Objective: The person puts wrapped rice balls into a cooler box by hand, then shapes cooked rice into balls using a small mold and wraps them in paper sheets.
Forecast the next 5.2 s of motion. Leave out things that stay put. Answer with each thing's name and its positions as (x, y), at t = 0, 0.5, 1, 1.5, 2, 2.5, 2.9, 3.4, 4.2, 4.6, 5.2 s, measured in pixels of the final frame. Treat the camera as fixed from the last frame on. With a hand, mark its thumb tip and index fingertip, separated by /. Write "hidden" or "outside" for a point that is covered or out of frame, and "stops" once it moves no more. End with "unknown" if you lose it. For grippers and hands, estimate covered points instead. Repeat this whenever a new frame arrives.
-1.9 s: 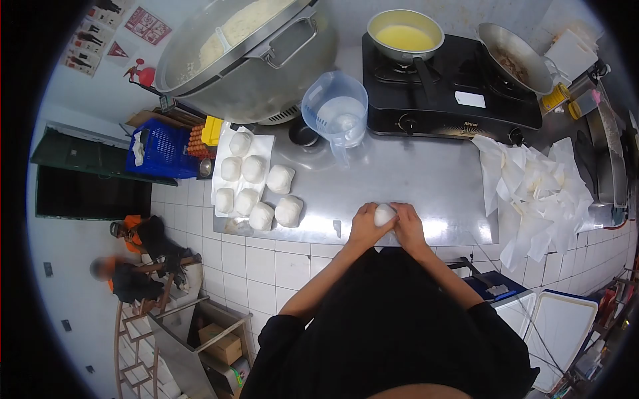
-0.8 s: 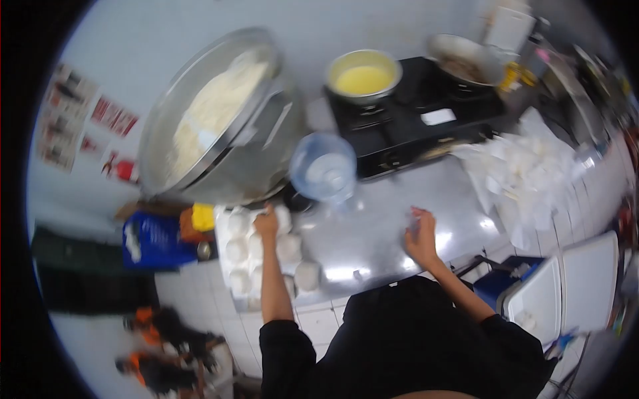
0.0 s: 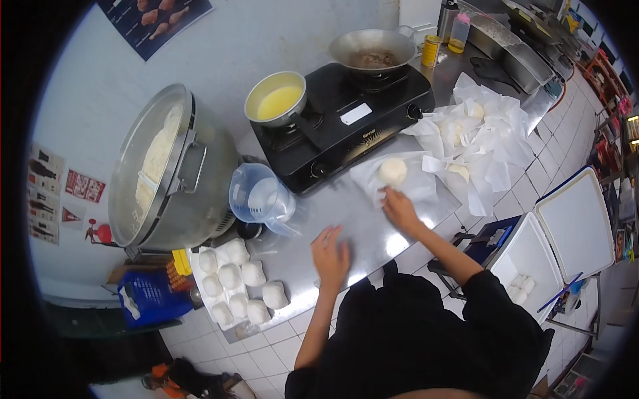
rice ball in white paper: (392, 172) (372, 240) (363, 247) (359, 244) (358, 242) (355, 238) (355, 242) stops
left hand: (342, 244)/(338, 228) (363, 261)/(348, 256) (330, 280)/(317, 274) (330, 262)/(333, 266) (345, 256)/(343, 250) (373, 258)/(368, 239) (347, 251)/(344, 239) (308, 261)/(309, 250) (366, 263)/(363, 249) (352, 269)/(346, 259) (343, 258)/(343, 251)
right hand: (385, 204)/(381, 192) (406, 262)/(402, 262) (405, 266)/(393, 264) (394, 226)/(396, 229) (389, 223)/(397, 225) (354, 211)/(343, 198) (371, 238)/(367, 235) (374, 244)/(367, 242) (386, 250)/(373, 242) (387, 248)/(376, 241) (379, 242)/(367, 233)

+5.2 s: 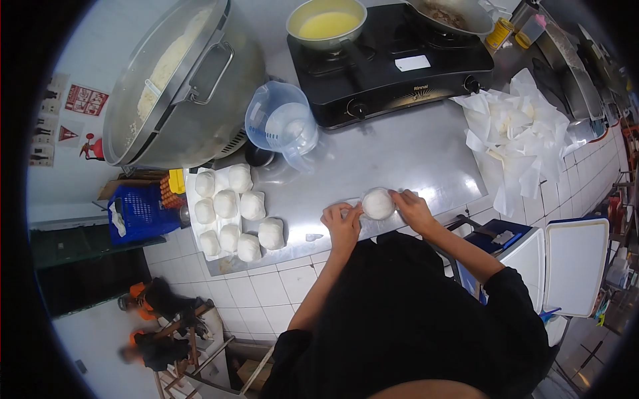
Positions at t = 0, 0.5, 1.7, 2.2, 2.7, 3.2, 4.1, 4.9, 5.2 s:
rice ball in white paper: (377, 203) (377, 203) (368, 209) (339, 200) (283, 203) stops
rice ball in white paper: (494, 159) (494, 159) (494, 159) (494, 159) (492, 158) (430, 181) (389, 196) (382, 188) (384, 189)
left hand: (357, 211)/(360, 204) (358, 202)/(354, 190) (380, 207)/(362, 204) (313, 191)/(331, 185) (276, 187)/(268, 192) (416, 186)/(410, 172) (364, 257)/(363, 226) (344, 204)/(339, 217) (375, 214)/(370, 208)
right hand: (400, 205)/(390, 192) (391, 195)/(371, 170) (380, 211)/(376, 201) (352, 195)/(346, 182) (483, 158)/(492, 133) (406, 216)/(404, 204) (426, 227)/(414, 221) (415, 181)/(415, 184) (413, 181)/(415, 184)

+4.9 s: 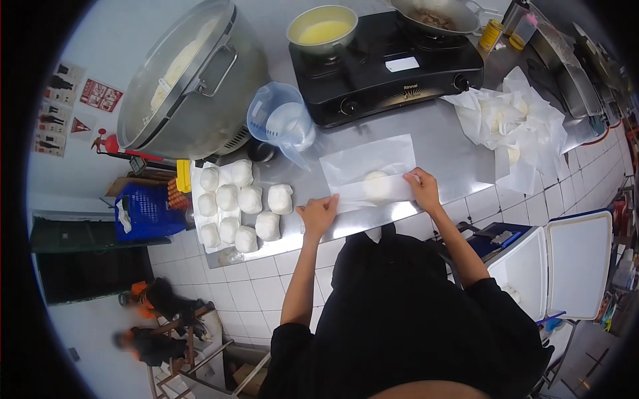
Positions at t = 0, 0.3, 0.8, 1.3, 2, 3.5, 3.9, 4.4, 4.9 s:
rice ball in white paper: (376, 186) (378, 185) (375, 185) (375, 186) (376, 190) (375, 187) (373, 197) (377, 200) (366, 195)
left hand: (337, 197)/(332, 210) (365, 204)/(360, 198) (390, 207)/(385, 183) (372, 200)/(375, 182) (353, 203)/(359, 199) (357, 188)/(356, 180) (361, 192)/(362, 185) (390, 200)/(370, 189) (350, 182)/(363, 184)
right hand: (406, 175)/(407, 179) (405, 176)/(408, 180) (378, 152)/(369, 134) (394, 184)/(389, 182) (404, 195)/(397, 190) (379, 172)/(369, 158) (387, 200)/(375, 180) (391, 198)/(382, 185) (380, 193)/(372, 171)

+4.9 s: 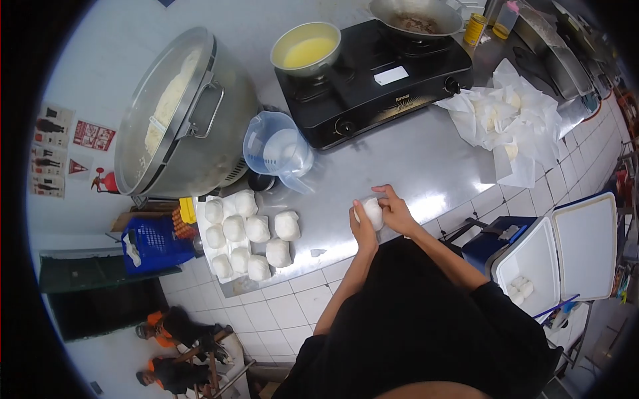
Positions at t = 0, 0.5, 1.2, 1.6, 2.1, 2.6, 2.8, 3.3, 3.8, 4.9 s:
rice ball in white paper: (370, 213) (328, 218) (313, 228) stops
rice ball in white paper: (465, 114) (465, 114) (443, 137) (415, 181) (414, 194) (411, 195) stops
left hand: (354, 203)/(367, 202) (315, 199)/(316, 214) (405, 183)/(405, 166) (388, 223)/(398, 210) (395, 233)/(407, 229) (377, 243)/(387, 230) (374, 229)/(380, 225) (371, 200)/(370, 207) (425, 207)/(428, 189) (346, 198)/(343, 188)
right hand: (384, 210)/(374, 190) (378, 190)/(384, 157) (437, 167)/(432, 155) (460, 203)/(449, 191) (444, 217)/(430, 208) (462, 210)/(448, 206) (454, 194)/(450, 190) (448, 177)/(451, 183) (444, 170)/(448, 158) (431, 193)/(425, 188)

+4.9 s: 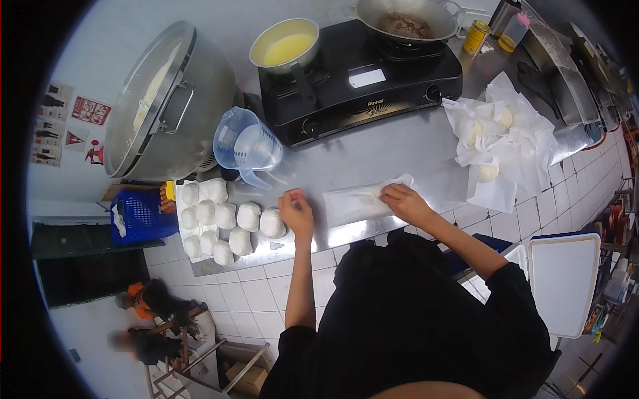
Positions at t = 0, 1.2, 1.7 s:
left hand: (306, 198)/(303, 188) (360, 219)/(358, 210) (355, 204)/(358, 198)
right hand: (390, 205)/(384, 199) (399, 216)/(394, 201) (393, 199)/(387, 185)

